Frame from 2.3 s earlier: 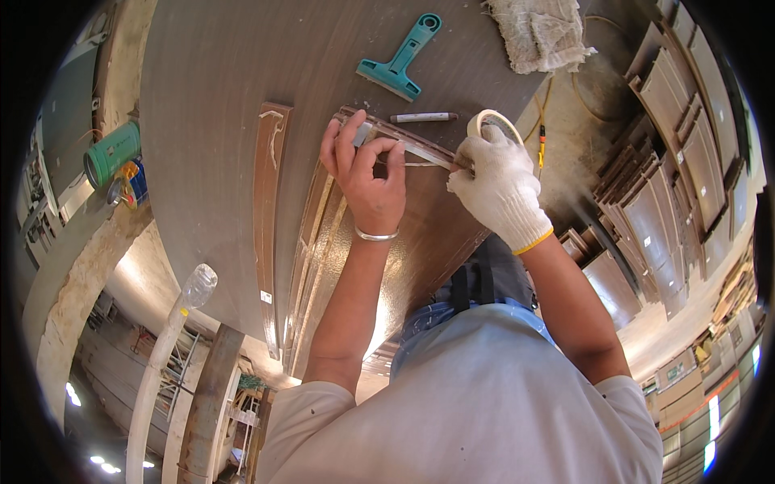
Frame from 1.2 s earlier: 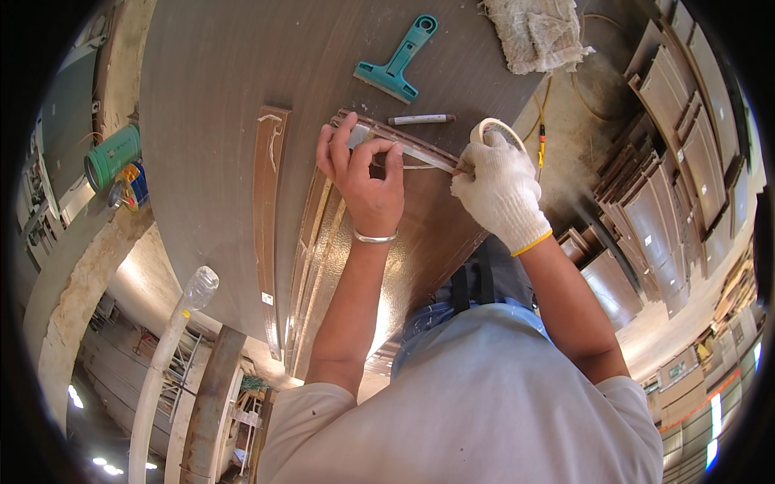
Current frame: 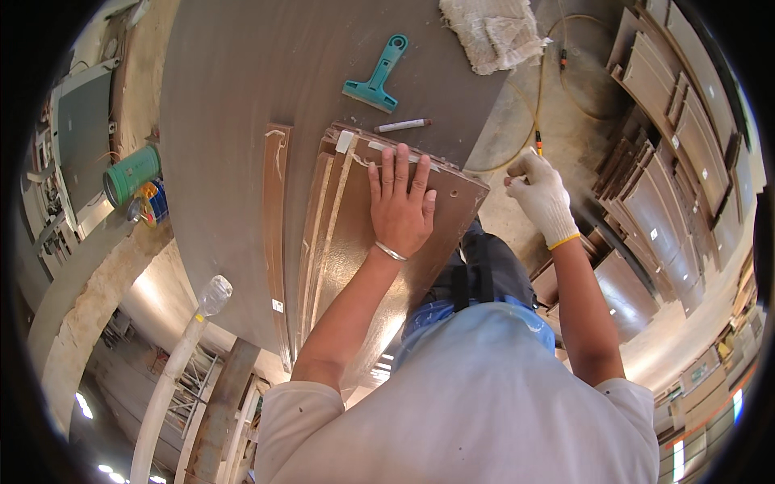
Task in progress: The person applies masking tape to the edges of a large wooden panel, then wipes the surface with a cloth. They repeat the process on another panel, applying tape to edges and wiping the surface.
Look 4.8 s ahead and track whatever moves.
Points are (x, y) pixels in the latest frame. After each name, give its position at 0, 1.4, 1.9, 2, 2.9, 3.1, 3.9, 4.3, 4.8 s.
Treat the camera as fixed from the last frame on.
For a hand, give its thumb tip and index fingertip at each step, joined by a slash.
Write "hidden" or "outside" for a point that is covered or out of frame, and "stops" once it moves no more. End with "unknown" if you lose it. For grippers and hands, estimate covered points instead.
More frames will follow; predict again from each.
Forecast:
masking tape roll: hidden hidden hidden hidden hidden hidden (379, 418) (366, 418) (341, 406)
left hand: (432, 191)/(426, 152) (501, 230)/(512, 198) (424, 154)/(401, 122) (446, 164)/(428, 130) (467, 186)/(472, 162) (499, 260)/(507, 239) (373, 427)/(363, 421) (363, 418)/(361, 418) (338, 410)/(339, 409)
right hand: (510, 181)/(516, 175) (540, 257)/(543, 249) (543, 260)/(544, 252) (542, 262)/(544, 256) (536, 279)/(535, 272) (521, 274)/(516, 259) (402, 417)/(366, 420) (384, 417)/(356, 421) (346, 408)/(335, 403)

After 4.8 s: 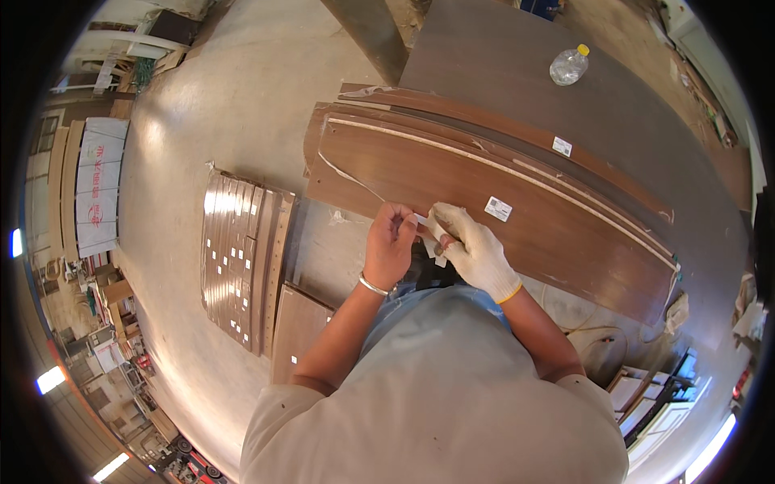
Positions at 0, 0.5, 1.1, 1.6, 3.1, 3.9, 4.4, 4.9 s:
masking tape roll: (442, 229) (413, 187) (384, 171) (375, 173) (433, 163) (442, 167) (445, 168) (436, 198)
left hand: (411, 217)/(413, 218) (399, 178)/(391, 174) (377, 170)/(364, 164) (364, 151)/(357, 148) (362, 133)/(354, 124) (334, 131)/(327, 138) (351, 126)/(330, 124) (379, 133)/(349, 114)
right hand: (444, 239)/(438, 211) (414, 191)/(414, 176) (382, 177)/(385, 167) (376, 173)/(377, 162) (431, 172)/(428, 156) (437, 179)/(438, 162) (444, 179)/(443, 161) (426, 209)/(436, 190)

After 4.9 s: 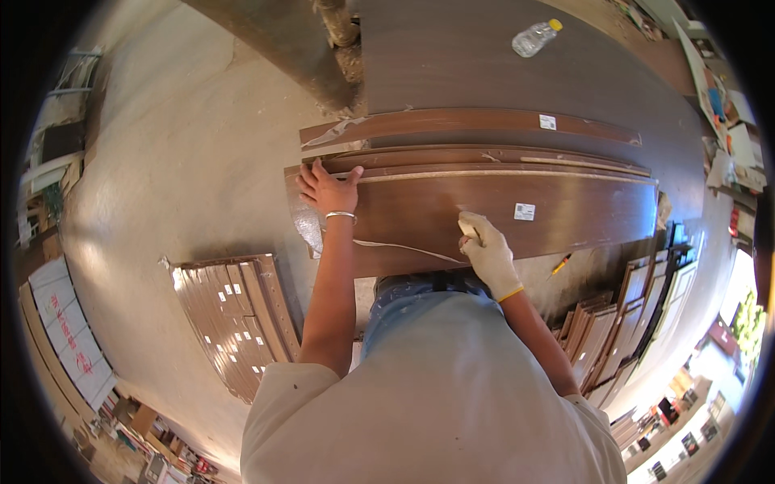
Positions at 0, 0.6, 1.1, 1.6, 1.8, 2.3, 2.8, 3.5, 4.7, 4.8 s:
masking tape roll: (469, 226) (521, 258) (548, 305) (568, 290) (590, 267) (629, 232) (639, 215) (651, 194) hidden hidden
large brown wooden panel: (503, 220) (503, 220) (503, 220) (503, 220) (503, 220) (559, 183) (555, 186) (514, 195) (538, 181) (552, 159)
left hand: (361, 170)/(315, 161) (329, 159)/(288, 152) (321, 140)/(285, 149) (463, 162)/(449, 138) (537, 244)/(552, 218) (517, 227)/(540, 201) (511, 235)/(528, 207) (526, 239)/(536, 214) (513, 219)/(513, 198) (529, 207)/(528, 188)
right hand: (466, 241)/(464, 217) (517, 267)/(519, 244) (544, 311)/(547, 294) (575, 284)/(571, 272) (599, 264)/(596, 252) (638, 220)/(634, 223) (640, 231)/(642, 225) (647, 192)/(645, 180) (670, 202)/(661, 190) (676, 193)/(669, 180)

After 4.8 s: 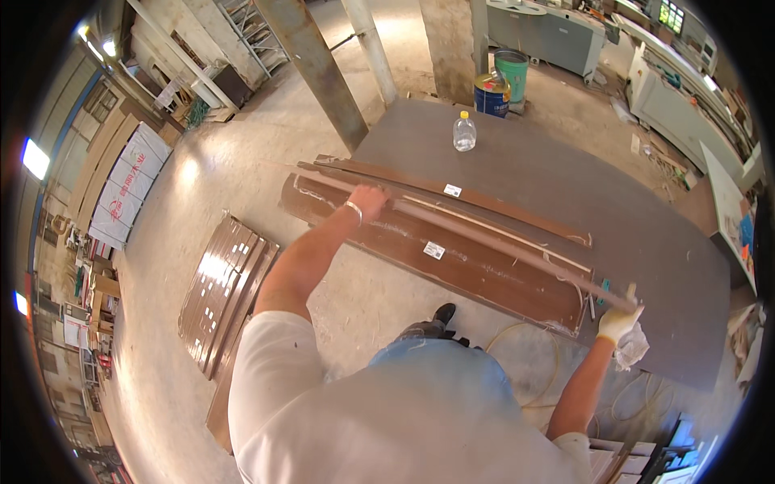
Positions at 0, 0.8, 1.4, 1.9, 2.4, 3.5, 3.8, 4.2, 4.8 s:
off-white cloth rag: (631, 347) (631, 347) (631, 347) (632, 343) (643, 334) (579, 307) (557, 300) (597, 286) (598, 295)
large brown wooden panel: (453, 224) (444, 276) (462, 283) stops
left hand: (379, 211)/(384, 200) (402, 210)/(405, 202) (395, 196)/(404, 189) (401, 272)/(412, 249) (422, 257)/(421, 236) (581, 282)/(589, 281) (537, 265)/(545, 250) (457, 264)/(455, 240) (460, 265)/(460, 242)
right hand: (642, 307)/(632, 290) (620, 302)/(618, 301) (603, 356)/(605, 358) (615, 361)/(628, 347) (622, 342)/(623, 341) (552, 309)/(558, 301) (540, 304)/(541, 301) (571, 294)/(583, 285) (576, 317)/(590, 312)

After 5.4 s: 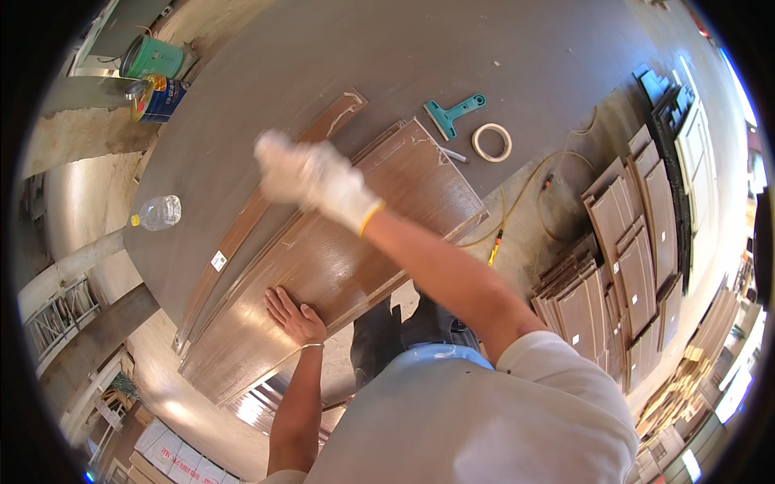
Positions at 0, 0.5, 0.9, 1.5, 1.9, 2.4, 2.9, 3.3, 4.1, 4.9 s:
off-white cloth rag: (288, 168) (489, 214) (359, 107) (362, 276) (324, 248) (567, 221) (329, 193) (224, 305) (245, 394) (448, 273)
right hand: (310, 171)/(313, 164) (493, 241)/(489, 229) (327, 117)/(332, 112) (397, 309)/(362, 310) (332, 274)/(320, 254) (565, 233)/(565, 227) (340, 202)/(333, 184) (239, 313)/(220, 298) (233, 385)/(231, 380) (450, 278)/(437, 266)

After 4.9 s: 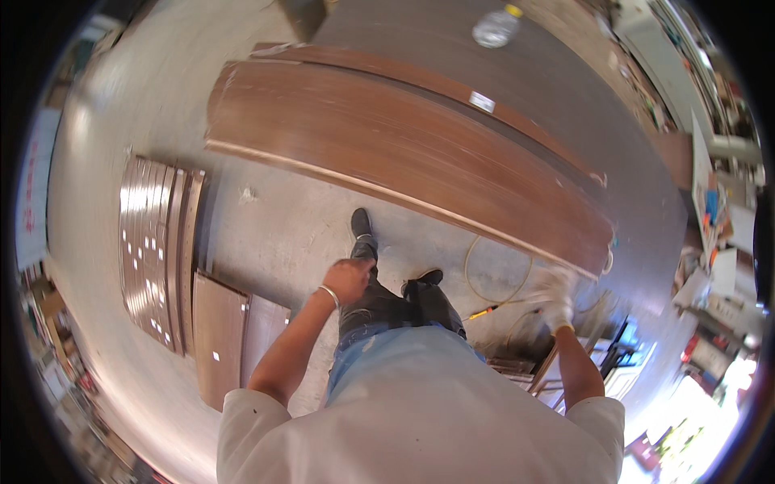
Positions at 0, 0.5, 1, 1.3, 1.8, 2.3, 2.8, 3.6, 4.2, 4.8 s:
masking tape roll: (608, 261) (608, 261) (608, 261) (608, 261) (608, 261) (600, 259) (651, 297) (652, 320) (663, 309) (661, 310)
off-white cloth rag: (547, 290) (493, 231) (606, 321) (514, 224) (636, 232) (580, 230) stops
left hand: (363, 277)/(370, 263) (467, 268)/(477, 259) (454, 201)/(458, 199) (519, 194)/(524, 190) (464, 200)/(465, 195) (522, 257)/(528, 240) (612, 283)/(623, 276) (629, 325)/(648, 308) (638, 306)/(652, 303) (644, 305)/(651, 303)
right hand: (543, 294)/(541, 281) (478, 238)/(487, 225) (601, 317)/(599, 315) (504, 223)/(516, 203) (630, 234)/(627, 230) (586, 268)/(591, 261) (633, 303)/(637, 300) (619, 324)/(637, 319) (638, 314)/(647, 307) (630, 316)/(646, 308)

